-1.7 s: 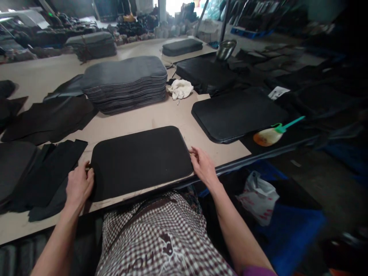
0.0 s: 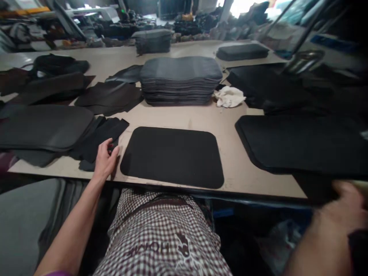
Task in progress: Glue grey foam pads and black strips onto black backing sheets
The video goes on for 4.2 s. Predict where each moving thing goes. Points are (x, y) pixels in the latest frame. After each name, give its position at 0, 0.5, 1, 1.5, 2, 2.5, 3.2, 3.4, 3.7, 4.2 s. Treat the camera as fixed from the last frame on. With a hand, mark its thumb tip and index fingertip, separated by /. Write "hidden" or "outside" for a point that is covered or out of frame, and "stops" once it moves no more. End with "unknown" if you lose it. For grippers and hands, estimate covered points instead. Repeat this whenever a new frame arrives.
glue bottle with green nozzle: hidden (212, 149) (122, 153) (111, 153) (134, 127) (172, 123) (254, 148) (269, 169) (280, 204) (232, 194)
left hand: (118, 147)/(113, 139) (164, 171)/(165, 159) (169, 166)/(166, 146) (170, 166)/(166, 148) (169, 166)/(169, 150) (169, 165)/(170, 151) (169, 164)/(173, 152) (169, 165)/(172, 152) (169, 165)/(172, 152) (164, 156)/(168, 149)

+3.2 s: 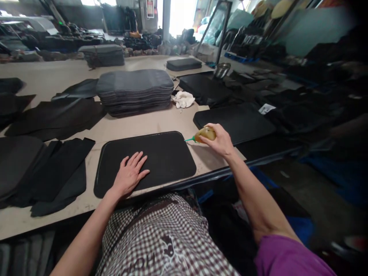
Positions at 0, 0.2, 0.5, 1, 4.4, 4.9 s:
glue bottle with green nozzle: (205, 136) (215, 147) (226, 168) (201, 172) hidden hidden
left hand: (147, 171)/(148, 157) (148, 171)/(148, 158) (147, 171)/(148, 158) (140, 164)/(143, 157) outside outside
right hand: (200, 137)/(204, 128) (211, 149)/(213, 139) (223, 169)/(225, 157) (199, 175)/(201, 163) unknown

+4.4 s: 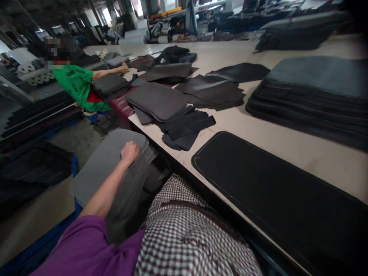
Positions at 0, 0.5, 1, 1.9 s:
grey foam pad: (103, 165) (102, 163) (123, 120) (204, 157)
left hand: (137, 148)/(138, 150) (128, 141)/(128, 144) (133, 103)/(139, 104) (170, 134)/(166, 126)

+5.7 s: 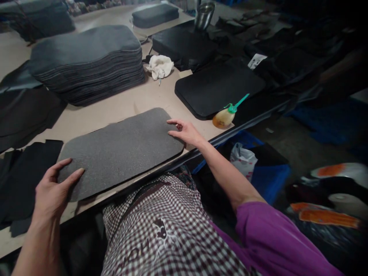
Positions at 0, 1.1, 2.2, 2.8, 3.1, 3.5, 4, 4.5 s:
left hand: (83, 169)/(70, 160) (87, 170)/(73, 161) (82, 173)/(69, 158) (79, 176)/(70, 163) (82, 176)/(72, 163) (78, 177)/(71, 166) (153, 157)/(145, 139) (95, 161)/(74, 153)
right hand: (169, 133)/(167, 123) (172, 135)/(170, 126) (168, 147)/(156, 146) (169, 146)/(163, 144) stops

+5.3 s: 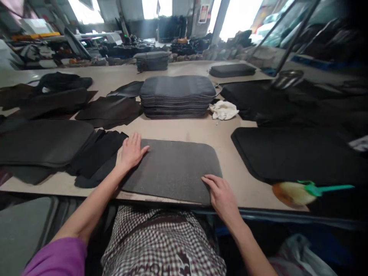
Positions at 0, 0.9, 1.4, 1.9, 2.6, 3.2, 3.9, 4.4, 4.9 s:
glue bottle with green nozzle: (294, 193) (294, 193) (294, 193) (294, 193) (294, 193) (253, 179) (197, 159) (171, 155) (169, 154)
left hand: (149, 146)/(143, 135) (168, 141)/(169, 137) (165, 140)/(167, 138) (169, 196)/(163, 172) (133, 179)/(128, 163) (151, 181)/(149, 166) (152, 182)/(152, 168) (157, 185)/(157, 170) (157, 185)/(157, 171)
right hand: (213, 187)/(202, 178) (213, 188)/(202, 178) (211, 187)/(202, 179) (209, 187)/(202, 179) (267, 195)/(283, 201) unknown

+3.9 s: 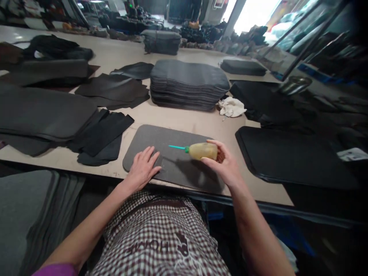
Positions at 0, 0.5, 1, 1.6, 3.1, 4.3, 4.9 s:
glue bottle with green nozzle: (202, 151) (175, 144) (173, 143) (163, 145) (157, 128) (181, 126) (253, 148)
left hand: (159, 167)/(159, 154) (164, 170)/(164, 156) (163, 170)/(163, 157) (163, 169)/(164, 155) (166, 168)/(167, 152) (162, 155)/(159, 141) (160, 154)/(159, 141)
right hand: (202, 159)/(208, 143) (170, 141)/(173, 139) (167, 138)/(165, 135) (151, 142)/(158, 139) (146, 131)/(150, 120) (176, 127)/(181, 118) (249, 146)/(259, 140)

